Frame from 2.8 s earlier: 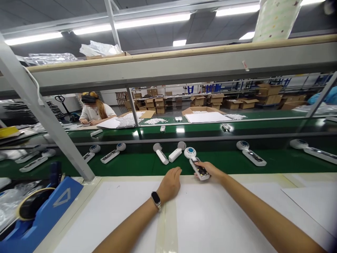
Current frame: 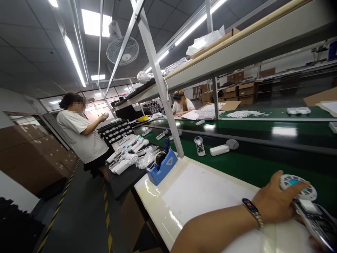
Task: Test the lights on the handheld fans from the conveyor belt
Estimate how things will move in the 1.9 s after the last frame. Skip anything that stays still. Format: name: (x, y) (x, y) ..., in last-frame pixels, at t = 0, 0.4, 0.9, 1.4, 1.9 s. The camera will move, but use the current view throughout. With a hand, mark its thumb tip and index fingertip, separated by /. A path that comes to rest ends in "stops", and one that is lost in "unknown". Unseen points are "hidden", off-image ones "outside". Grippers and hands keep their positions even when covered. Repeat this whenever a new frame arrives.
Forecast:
white handheld fan: (312, 212) (302, 179) (296, 154) stops
white handheld fan: hidden hidden outside (314, 198) (308, 212)
left hand: (306, 212)/(307, 184) (285, 203)/(278, 167) (279, 192)/(282, 171) (289, 191)/(285, 166) (288, 195)/(298, 175)

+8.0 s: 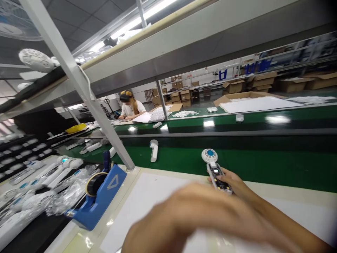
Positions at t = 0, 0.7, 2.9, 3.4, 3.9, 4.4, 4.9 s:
white handheld fan: (216, 173) (235, 179) hidden hidden (120, 157) stops
white handheld fan: hidden outside hidden hidden (290, 195) (272, 201) (276, 202)
left hand: (205, 243)/(205, 198) (201, 169)/(208, 153) unknown
right hand: (217, 176)/(212, 168) (218, 182)/(213, 170) unknown

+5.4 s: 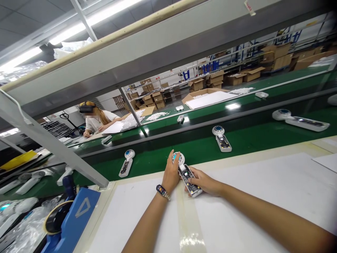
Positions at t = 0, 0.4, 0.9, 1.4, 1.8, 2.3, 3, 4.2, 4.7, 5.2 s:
white handheld fan: (187, 175) (183, 174) (167, 151) (90, 177) stops
white handheld fan: (222, 139) (222, 139) (222, 139) (189, 147) (176, 154) (160, 194) (163, 192) (163, 191) (166, 188) (167, 186)
left hand: (180, 168)/(180, 153) (178, 167)/(177, 152) (175, 169)/(172, 153) (177, 169)/(177, 155) stops
right hand: (186, 180)/(183, 172) (183, 175)/(180, 168) (178, 157)/(180, 148) (193, 148)/(202, 147) (188, 153)/(190, 151) (182, 179)/(178, 172) (181, 174)/(179, 175) (181, 174)/(178, 173) (182, 175)/(179, 175) (181, 175)/(180, 175)

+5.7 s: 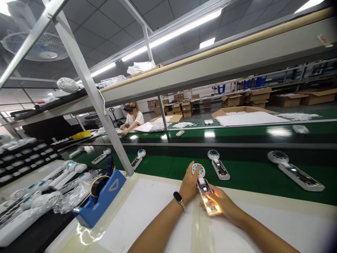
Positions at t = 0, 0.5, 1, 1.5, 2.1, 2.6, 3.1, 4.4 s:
white handheld fan: (206, 190) (206, 190) (207, 190) (208, 189) (227, 189) (225, 192) (206, 181) (218, 163)
white handheld fan: (219, 164) (219, 164) (219, 164) (219, 164) (186, 160) (194, 177) (178, 180) (174, 179)
left hand: (199, 181)/(201, 166) (198, 180)/(200, 165) (198, 181)/(199, 164) (196, 177)/(189, 161) (185, 159)/(181, 159) (192, 174)/(188, 175) (194, 180)/(186, 176) (191, 174)/(187, 174)
right hand: (205, 190)/(200, 187) (204, 189)/(200, 184) (205, 193)/(201, 187) (205, 190)/(202, 185) (205, 188)/(202, 183) (209, 190)/(207, 182) (215, 184)/(216, 176) (224, 155)/(229, 155)

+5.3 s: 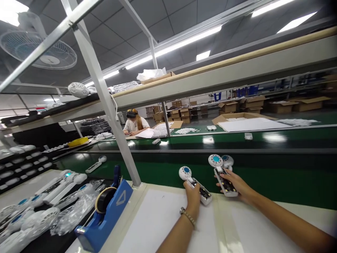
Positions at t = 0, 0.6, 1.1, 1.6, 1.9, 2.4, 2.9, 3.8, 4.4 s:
white handheld fan: (195, 186) (209, 192) (208, 190) (208, 190) (208, 190) (210, 191) (210, 192) (209, 210) (186, 169)
white handheld fan: (223, 176) (243, 193) (247, 192) (243, 192) (240, 192) (239, 193) (235, 194) (247, 212) (238, 173)
left hand: (199, 184)/(192, 181) (214, 195)/(207, 185) (215, 193)/(207, 184) (215, 193)/(207, 184) (215, 193)/(206, 184) (220, 197)/(208, 185) (219, 199)/(209, 185) (202, 179)/(215, 198) (189, 180)/(179, 172)
right hand: (220, 175)/(218, 170) (233, 192)/(229, 183) (235, 192)/(229, 183) (234, 192)/(230, 182) (233, 192)/(230, 181) (235, 196)/(229, 181) (234, 196)/(230, 183) (241, 187)/(232, 197) (251, 176)/(254, 169)

